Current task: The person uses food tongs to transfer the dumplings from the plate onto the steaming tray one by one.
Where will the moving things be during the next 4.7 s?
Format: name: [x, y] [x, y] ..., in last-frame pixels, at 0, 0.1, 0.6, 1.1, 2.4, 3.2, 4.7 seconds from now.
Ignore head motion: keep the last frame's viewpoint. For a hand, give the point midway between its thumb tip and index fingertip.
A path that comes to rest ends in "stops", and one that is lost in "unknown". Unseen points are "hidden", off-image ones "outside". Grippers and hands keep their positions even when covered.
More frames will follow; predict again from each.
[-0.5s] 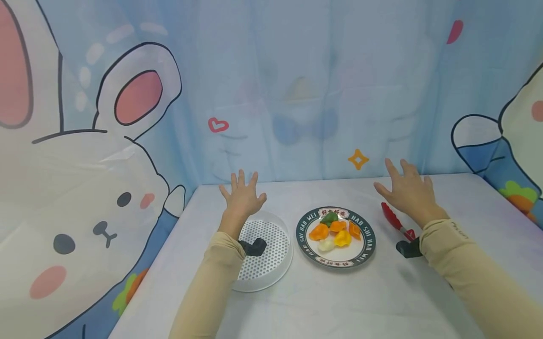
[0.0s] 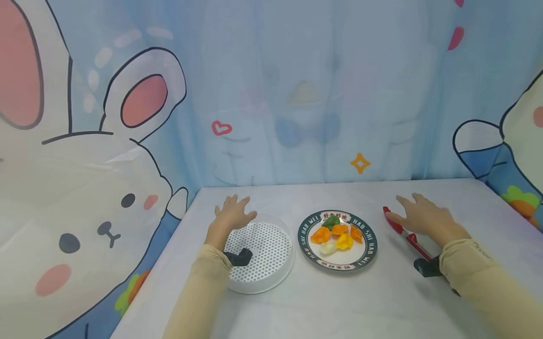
red food tongs: [421, 245] [421, 245] [421, 245] [424, 237] [389, 208] [385, 252] [378, 249]
left hand: [267, 202] [260, 208] [248, 225] [247, 225] unknown
right hand: [404, 207] [410, 215] [428, 237] [428, 229] [406, 200] [402, 235] [386, 232]

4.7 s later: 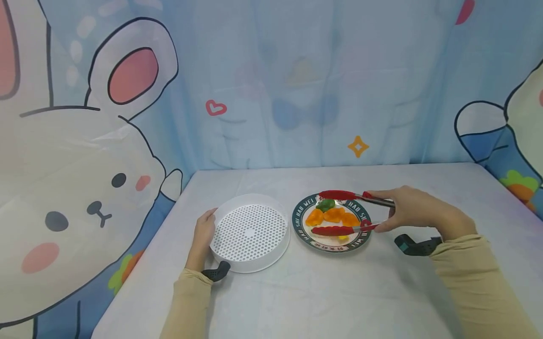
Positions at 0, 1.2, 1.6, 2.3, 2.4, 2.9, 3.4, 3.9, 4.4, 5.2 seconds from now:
red food tongs: [361, 212] [357, 220] [357, 222] [358, 218] [358, 217] [353, 207] [320, 207] [302, 222] [304, 223] [307, 224]
white dumpling: hidden [320, 221] [318, 222] [319, 218] [319, 217] [311, 204] [280, 203] [263, 217] [257, 232] [253, 250]
yellow dumpling: [343, 235] [340, 225] [338, 225] [337, 220] [337, 219] [330, 208] [298, 209] [286, 224] [288, 224] [316, 228]
orange dumpling: [334, 215] [334, 219] [333, 220] [331, 217] [331, 216] [326, 203] [293, 201] [276, 216] [276, 235] [276, 235]
right hand: [381, 214] [378, 219] [379, 221] [380, 218] [380, 218] [377, 209] [345, 211] [327, 225] [327, 225] [331, 223]

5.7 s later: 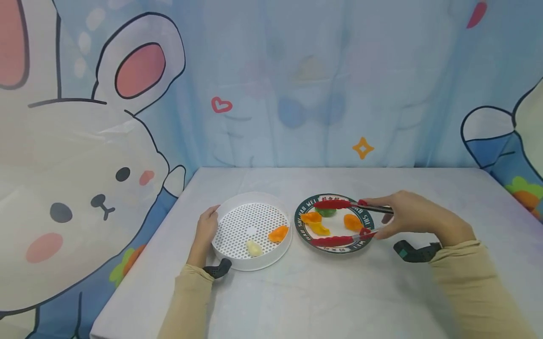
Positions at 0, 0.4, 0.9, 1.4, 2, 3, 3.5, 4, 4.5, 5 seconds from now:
red food tongs: [358, 221] [365, 226] [359, 227] [352, 229] [354, 228] [355, 226] [339, 201] [312, 213] [311, 228] [333, 209]
yellow dumpling: [319, 229] [319, 229] [319, 229] [319, 229] [319, 225] [316, 221] [304, 186] [276, 200] [265, 227] [253, 222]
right hand: [377, 218] [387, 225] [382, 225] [375, 232] [376, 234] [377, 231] [362, 208] [336, 223] [330, 232] [351, 215]

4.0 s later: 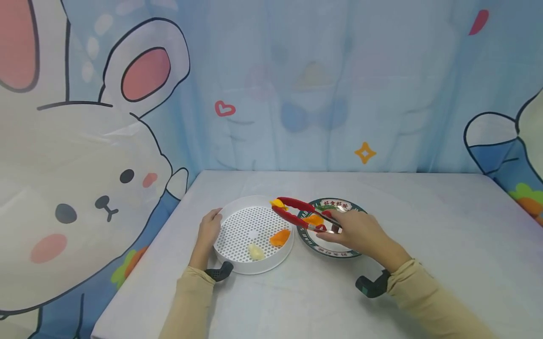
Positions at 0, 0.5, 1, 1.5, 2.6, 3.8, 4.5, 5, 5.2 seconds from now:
red food tongs: [314, 218] [313, 232] [336, 213] [385, 205] [412, 226] [395, 214] [371, 228] [374, 227] [377, 221]
yellow dumpling: [278, 203] [267, 231] [255, 226] stops
orange dumpling: [355, 229] [355, 229] [355, 229] [355, 229] [355, 229] [355, 229] [342, 228] [344, 225] [343, 220]
right hand: [338, 227] [332, 237] [353, 219] [401, 213] [438, 228] [414, 220] [393, 230] [395, 228] [399, 222]

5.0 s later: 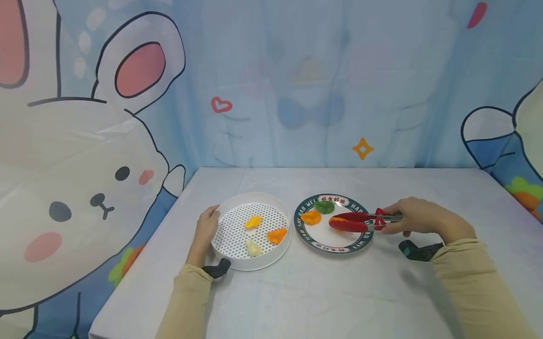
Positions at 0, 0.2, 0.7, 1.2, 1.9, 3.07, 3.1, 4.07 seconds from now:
red food tongs: [372, 222] [375, 216] [335, 202] [319, 226] [322, 225] [364, 228] [364, 228] [359, 217]
orange dumpling: [341, 220] [341, 215] [306, 198] [297, 230] [323, 227] [323, 227] [323, 227] [323, 218]
right hand: [393, 223] [396, 217] [359, 208] [341, 229] [343, 228] [385, 227] [385, 227] [380, 219]

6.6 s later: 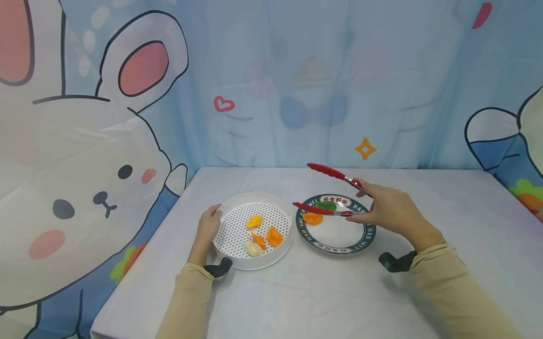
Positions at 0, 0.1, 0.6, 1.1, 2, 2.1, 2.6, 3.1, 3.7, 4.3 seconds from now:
red food tongs: [348, 197] [351, 198] [355, 212] [356, 212] [360, 209] [360, 208] [361, 208] [361, 214] [361, 214] [359, 204]
green dumpling: [327, 206] [327, 206] [327, 206] [327, 206] [327, 206] [326, 206] [327, 205] [330, 208] [331, 207] [330, 195]
right hand: [362, 202] [367, 202] [374, 213] [376, 214] [382, 212] [383, 212] [384, 211] [383, 216] [383, 218] [381, 208]

